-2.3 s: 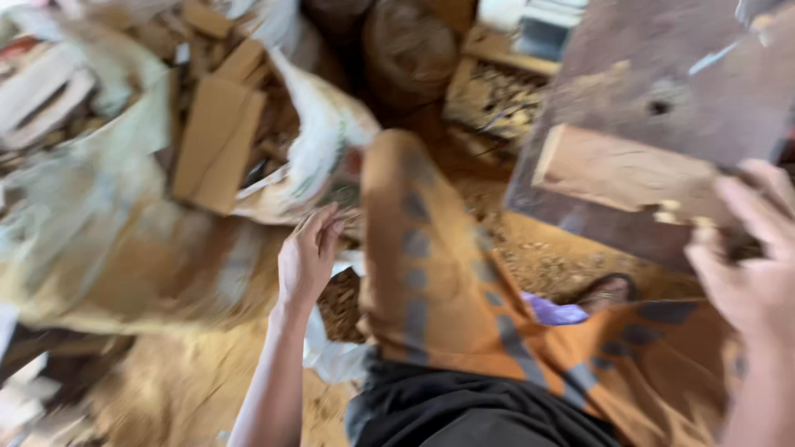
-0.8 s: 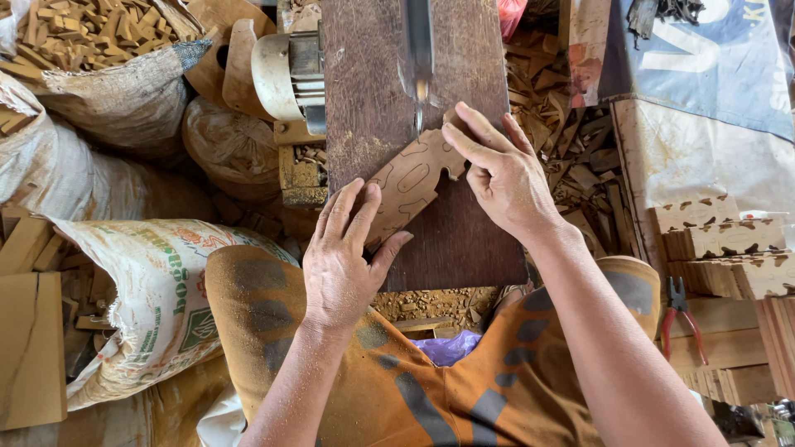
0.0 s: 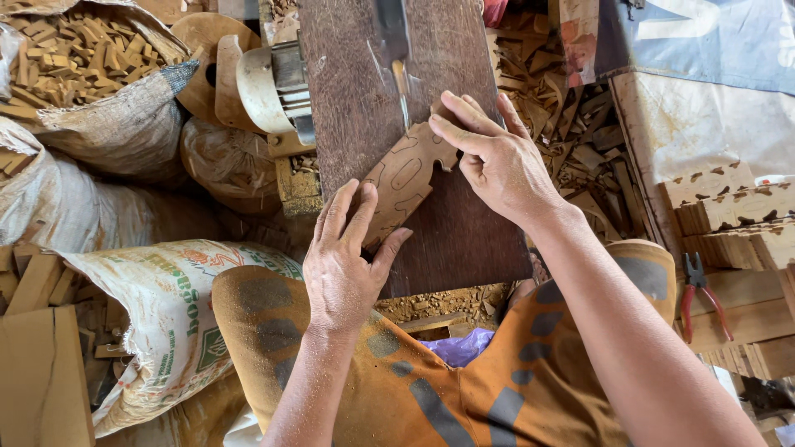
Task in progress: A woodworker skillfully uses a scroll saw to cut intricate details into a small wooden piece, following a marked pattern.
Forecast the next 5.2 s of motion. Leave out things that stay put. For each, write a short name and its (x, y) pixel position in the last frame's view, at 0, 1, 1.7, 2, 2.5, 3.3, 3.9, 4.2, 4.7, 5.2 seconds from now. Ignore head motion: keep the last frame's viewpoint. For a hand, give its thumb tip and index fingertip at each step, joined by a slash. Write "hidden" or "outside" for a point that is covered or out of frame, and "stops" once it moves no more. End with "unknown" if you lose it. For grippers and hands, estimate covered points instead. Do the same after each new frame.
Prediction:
patterned wooden workpiece: (404, 178) (386, 159) (380, 132) (378, 139) (389, 160) (403, 180) (423, 173) (431, 164) (433, 155) (437, 161)
left hand: (406, 226)/(373, 187) (348, 158)/(348, 129) (358, 116)/(354, 84) (355, 128)/(348, 98) (355, 190)/(343, 153) (387, 253)/(376, 231) (449, 251)/(430, 229) (473, 240)/(448, 223) (497, 219)/(470, 215) (390, 106)/(383, 102)
right hand: (473, 152)/(429, 117) (437, 201)/(432, 147) (401, 195)/(417, 152) (418, 193)/(422, 149) (447, 168)/(425, 129) (455, 128)/(407, 106) (430, 112)/(385, 107) (420, 117)/(381, 103) (412, 113)/(392, 96) (406, 111)/(409, 54)

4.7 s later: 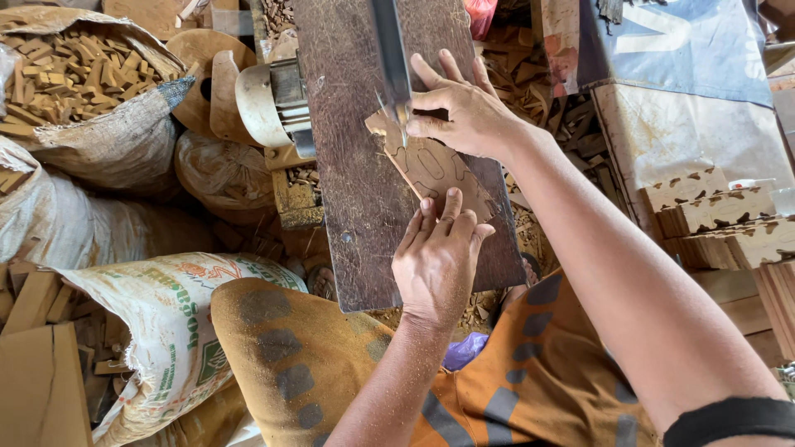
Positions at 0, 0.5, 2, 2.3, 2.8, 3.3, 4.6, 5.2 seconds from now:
patterned wooden workpiece: (431, 168) (434, 174) (430, 157) (426, 158) (425, 153) (430, 154) (407, 135) (408, 122)
left hand: (493, 228)/(468, 224) (390, 122)/(382, 118) (382, 114)/(375, 120) (388, 111)/(383, 108) (386, 106)/(388, 101) (384, 105)/(405, 87) (388, 147)/(364, 121) (384, 142)/(354, 107)
right hand: (410, 129)/(391, 112) (405, 127)/(407, 74) (428, 196)/(442, 136) (423, 201)/(438, 145) (414, 202)/(440, 148) (426, 200)/(438, 137) (454, 153)/(421, 118) (448, 143)/(416, 103)

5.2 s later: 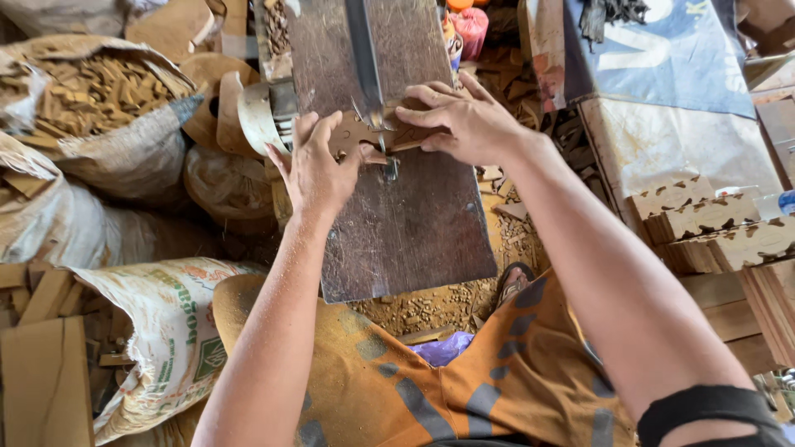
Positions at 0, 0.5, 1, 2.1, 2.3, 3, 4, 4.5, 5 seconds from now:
patterned wooden workpiece: (389, 129) (471, 156) (450, 230) (393, 193) (391, 193) (390, 189) (389, 185) (374, 176) (369, 163)
small wooden cutout: (374, 149) (278, 220) hidden hidden hidden hidden hidden hidden hidden
left hand: (367, 147)/(341, 116) (277, 228)/(270, 214) (205, 377)/(191, 347) (384, 245)/(361, 211) (382, 242)/(360, 210) (383, 240)/(359, 208) (379, 233)/(358, 199) (336, 184)/(332, 162) (343, 138)/(343, 110)
right hand: (426, 147)/(396, 112) (499, 204)/(500, 165) (500, 241)/(476, 220) (420, 172)/(413, 148) (419, 171)/(411, 147) (417, 169)/(407, 145) (409, 170)/(403, 134) (408, 205)/(418, 163) (378, 212)/(401, 169)

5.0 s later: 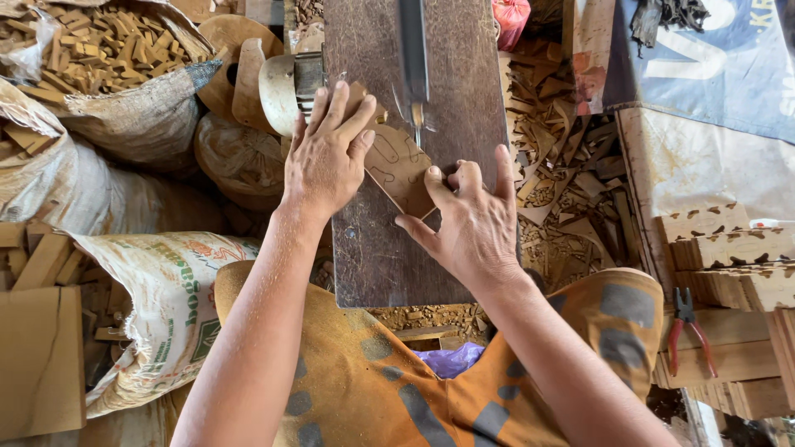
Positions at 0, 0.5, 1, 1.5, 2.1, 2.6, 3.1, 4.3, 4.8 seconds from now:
patterned wooden workpiece: (395, 161) (393, 157) (397, 169) (406, 180) (416, 188) (431, 189) (440, 183) (439, 163) (443, 157)
left hand: (369, 131)/(373, 98) (365, 131)/(368, 100) (358, 173)/(354, 141) (349, 240)/(353, 191) (404, 267)/(393, 238) (453, 266)/(430, 241) (490, 248)/(462, 234) (410, 130)/(394, 108) (409, 125)/(387, 111)
right hand: (399, 217)/(430, 172) (406, 210)/(432, 166) (441, 201)/(444, 161) (486, 171)/(439, 136) (475, 149)/(424, 123) (471, 140)/(406, 121) (424, 141)/(394, 123) (418, 211)/(463, 147) (433, 202)/(457, 127)

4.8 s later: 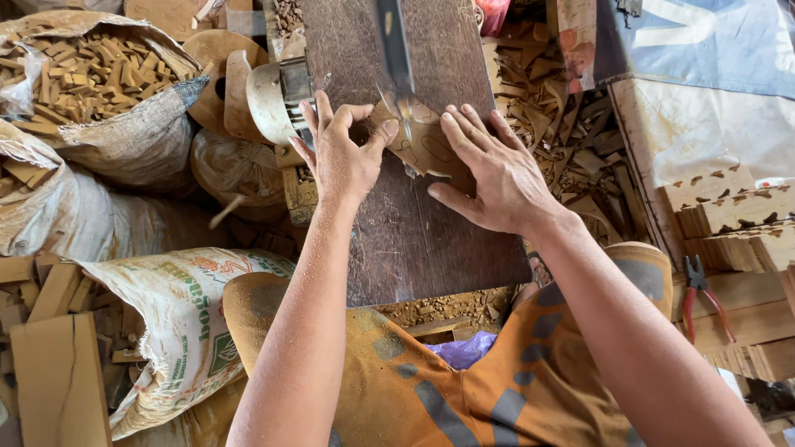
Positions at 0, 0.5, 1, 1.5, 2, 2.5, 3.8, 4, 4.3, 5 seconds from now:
patterned wooden workpiece: (435, 149) (434, 141) (434, 138) (433, 137) (433, 137) (430, 134) (416, 127) (413, 122) (424, 99) (481, 213)
left hand: (398, 120)/(374, 109) (397, 114)/(374, 101) (400, 105)/(382, 91) (405, 92)/(385, 85) (401, 93)/(386, 80) (403, 124)/(389, 72) (389, 144)/(371, 104) (389, 138)/(368, 94) (392, 129)/(390, 117) (223, 342)/(222, 329)
right hand: (429, 195)/(445, 117) (426, 186)/(446, 115) (420, 184)/(453, 118) (408, 182)/(457, 128) (409, 178)/(457, 124) (422, 179)/(429, 101) (436, 150)/(418, 103) (436, 146)/(415, 95) (425, 129)/(428, 78) (520, 251)/(518, 204)

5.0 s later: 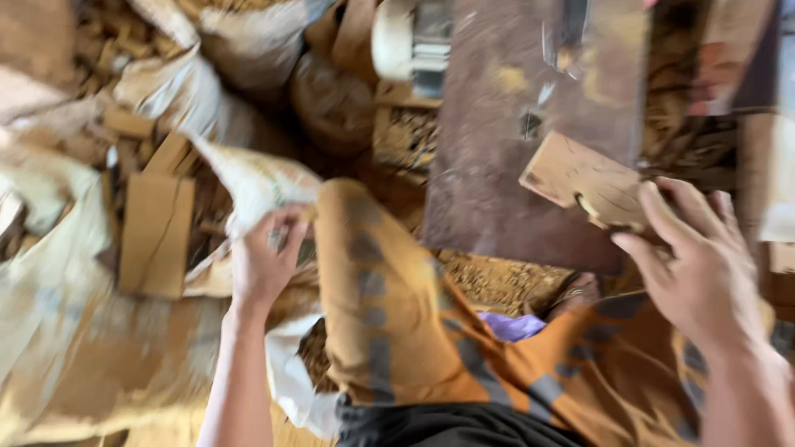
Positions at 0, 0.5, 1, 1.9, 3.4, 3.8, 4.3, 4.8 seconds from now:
patterned wooden workpiece: (596, 186) (542, 182) (532, 142) (535, 128) (545, 123) (568, 115) (573, 103) (576, 97)
left hand: (305, 230)/(306, 219) (350, 221)/(345, 196) (513, 174)/(499, 100) (514, 157)/(503, 87) (512, 168)/(503, 98) (512, 184)/(526, 134) (546, 173)/(548, 139) (538, 167)/(545, 135)
right hand: (624, 236)/(644, 188) (584, 221)/(588, 173) (565, 175)/(576, 130) (566, 157)/(575, 114) (582, 139)/(578, 96) (608, 103)/(575, 78) (628, 80)/(556, 65) (610, 77)/(558, 61)

